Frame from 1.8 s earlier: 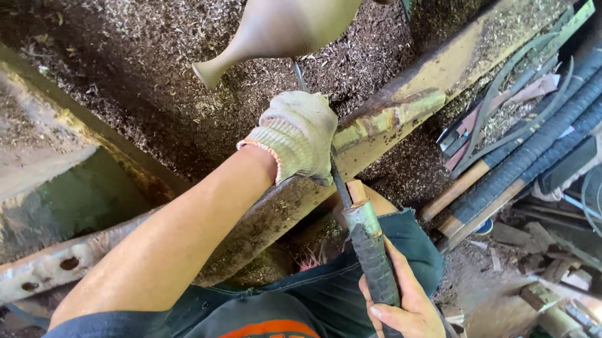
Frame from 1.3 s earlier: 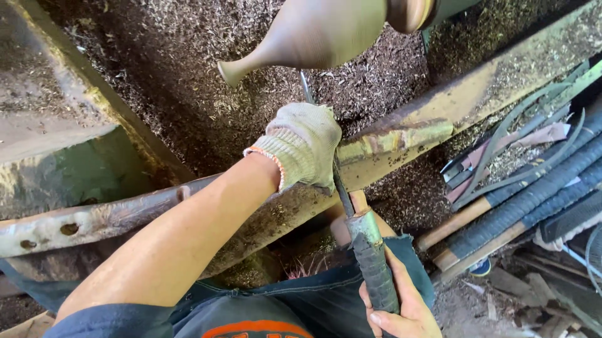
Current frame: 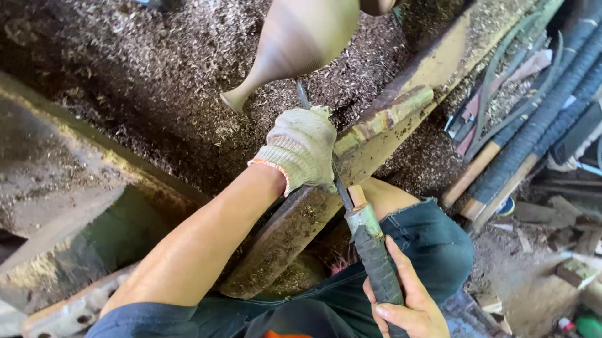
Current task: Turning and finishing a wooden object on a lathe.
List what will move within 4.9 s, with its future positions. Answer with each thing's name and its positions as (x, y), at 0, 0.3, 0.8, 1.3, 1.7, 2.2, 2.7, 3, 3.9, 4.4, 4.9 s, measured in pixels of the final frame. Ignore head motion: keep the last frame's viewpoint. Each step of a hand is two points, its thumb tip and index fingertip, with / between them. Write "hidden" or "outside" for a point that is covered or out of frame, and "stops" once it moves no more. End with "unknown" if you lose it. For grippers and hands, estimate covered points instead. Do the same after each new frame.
long turning gouge with black-taped handle: (373, 250) (376, 244) (379, 238) (379, 244) (369, 259) (462, 317) (473, 324) (487, 287) (481, 200) (504, 138) (500, 141)
left hand: (326, 174)/(315, 147) (321, 170)/(312, 147) (319, 176)/(306, 151) (316, 174)/(302, 152) (321, 187)/(308, 154) (308, 117)/(283, 76) (315, 88)/(270, 11) (320, 98)/(282, 7) (354, 160)/(356, 120) (391, 108)/(375, 100) (388, 105)/(371, 95)
right hand: (383, 313)/(386, 238) (392, 307)/(386, 234) (399, 295)/(385, 225) (394, 295)/(387, 224) (377, 311)/(385, 237) outside/(458, 301) (499, 312)/(453, 255) (484, 289)/(459, 221) (463, 219)/(442, 156) (485, 158)/(442, 119) (478, 162)/(440, 122)

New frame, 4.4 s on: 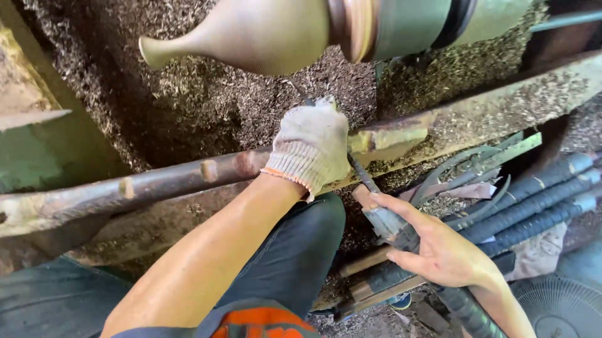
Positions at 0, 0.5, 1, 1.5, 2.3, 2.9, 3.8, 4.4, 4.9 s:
long turning gouge with black-taped handle: (414, 249) (409, 249) (375, 269) (400, 276) (420, 254) (402, 255) (391, 258) (387, 259) (385, 261)
left hand: (335, 157)/(326, 140) (335, 153)/(326, 133) (336, 152)/(337, 132) (339, 145)/(359, 112) (347, 138)/(351, 115) (347, 133)/(354, 115) (345, 135)/(354, 115) (341, 140)/(355, 107) (344, 142)/(357, 113)
right hand: (390, 256)/(375, 196) (383, 256)/(373, 198) (349, 265)/(357, 208) (378, 277)/(390, 207) (395, 258)/(388, 198) (377, 258)/(377, 207) (366, 260)/(370, 207) (375, 264)/(375, 205) (374, 265)/(376, 204)

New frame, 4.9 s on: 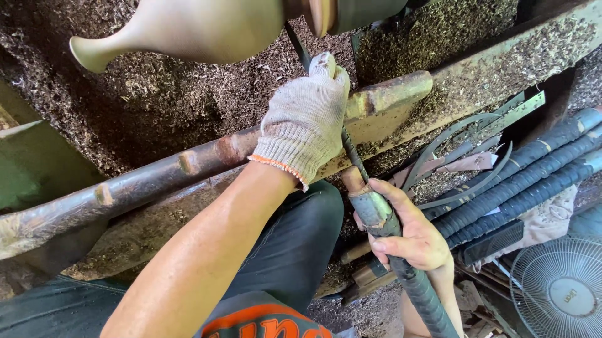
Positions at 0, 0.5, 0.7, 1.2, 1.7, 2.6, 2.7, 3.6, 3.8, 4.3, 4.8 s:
long turning gouge with black-taped handle: (390, 239) (389, 241) (386, 242) (380, 244) (376, 247) (515, 272) (511, 267) (487, 200) stops
flat steel scraper with pointed tip: hidden hidden hidden hidden hidden (437, 148) (437, 148) (437, 148) (414, 157) hidden hidden
right hand: (380, 245)/(373, 182) (373, 249)/(369, 187) (365, 250)/(364, 189) (357, 249)/(357, 191) (355, 251)/(357, 193) (558, 282)/(568, 247) (592, 283)/(585, 234) (356, 223)/(377, 219) (364, 171)/(363, 171) (419, 213)/(419, 213) (413, 193)/(415, 187)

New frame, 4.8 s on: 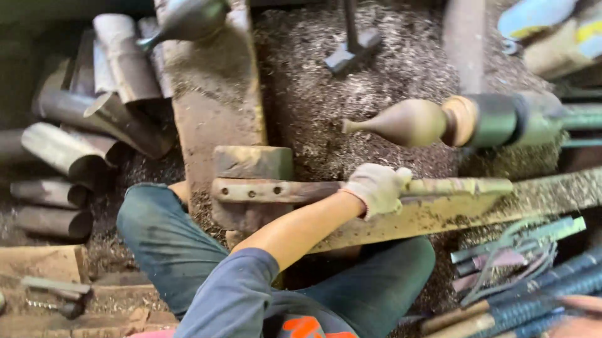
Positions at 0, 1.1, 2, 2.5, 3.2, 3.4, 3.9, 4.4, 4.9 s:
flat steel scraper with pointed tip: hidden (461, 212) (449, 185) (448, 185) stops
left hand: (399, 207)/(399, 183) (458, 185)/(440, 199) (450, 165)/(434, 179) (447, 165)/(430, 176) (443, 162)/(434, 174) (447, 161)/(434, 172) stops
right hand: (507, 267)/(508, 263) (462, 245)/(473, 224) (451, 218)/(456, 199) (451, 218)/(456, 197) (446, 217)/(452, 197) (443, 216)/(451, 194) (441, 215)/(447, 195) stops

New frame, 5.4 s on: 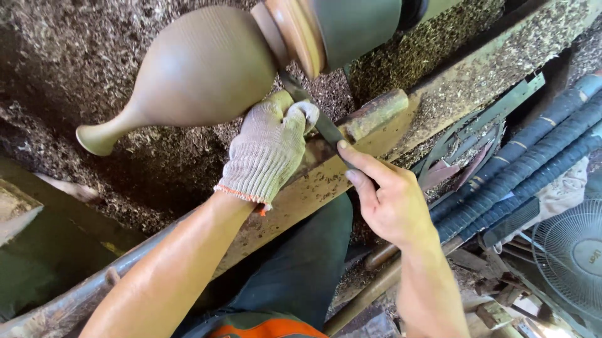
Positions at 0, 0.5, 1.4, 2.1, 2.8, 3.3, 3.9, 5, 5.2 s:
flat steel scraper with pointed tip: (327, 130) (328, 129) (329, 128) (335, 132) (416, 138) (470, 80) stops
dark flat steel scraper with square tip: hidden hidden hidden hidden (419, 157) (419, 157) (419, 157) (379, 243) (361, 195)
left hand: (308, 107)/(305, 118) (314, 111)/(306, 130) (313, 108)/(308, 128) (323, 104)/(316, 118) unknown
right hand: (351, 171)/(344, 147) (352, 178)/(347, 150) (351, 177)/(347, 151) (353, 176)/(346, 153) (387, 163)/(405, 147) (370, 226)/(380, 219) (378, 186)/(396, 175) (337, 285)/(340, 281) (363, 237)/(363, 227)

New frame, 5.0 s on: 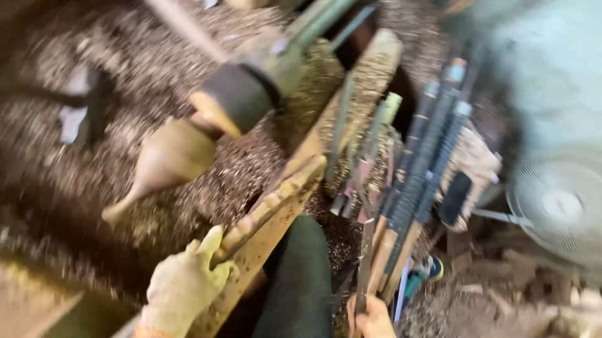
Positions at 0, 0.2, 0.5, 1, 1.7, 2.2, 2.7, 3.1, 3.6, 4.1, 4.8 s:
dark flat steel scraper with square tip: (364, 263) (321, 224) (292, 200) (293, 187) (274, 179) (270, 175) (269, 176) (269, 182) (261, 183) (264, 183) (270, 181)
left hand: (232, 267)/(218, 230) (234, 265)/(225, 224) (277, 187)/(276, 201) (273, 163)/(277, 161) (254, 154)/(260, 155) (254, 153)/(260, 157) (253, 152)/(260, 158) (249, 156)/(257, 157) (250, 155)/(256, 158) (250, 157)/(259, 156) (257, 154)/(264, 158)
right hand: (354, 323)/(354, 317) (345, 261)/(341, 252) (324, 239)/(326, 238) (331, 221)/(322, 205) (304, 209)/(298, 186) (303, 207)/(297, 186) (301, 214)/(298, 191) (300, 223)/(297, 200) (293, 220)/(287, 200) (292, 224)/(291, 202) (305, 220)/(299, 196)

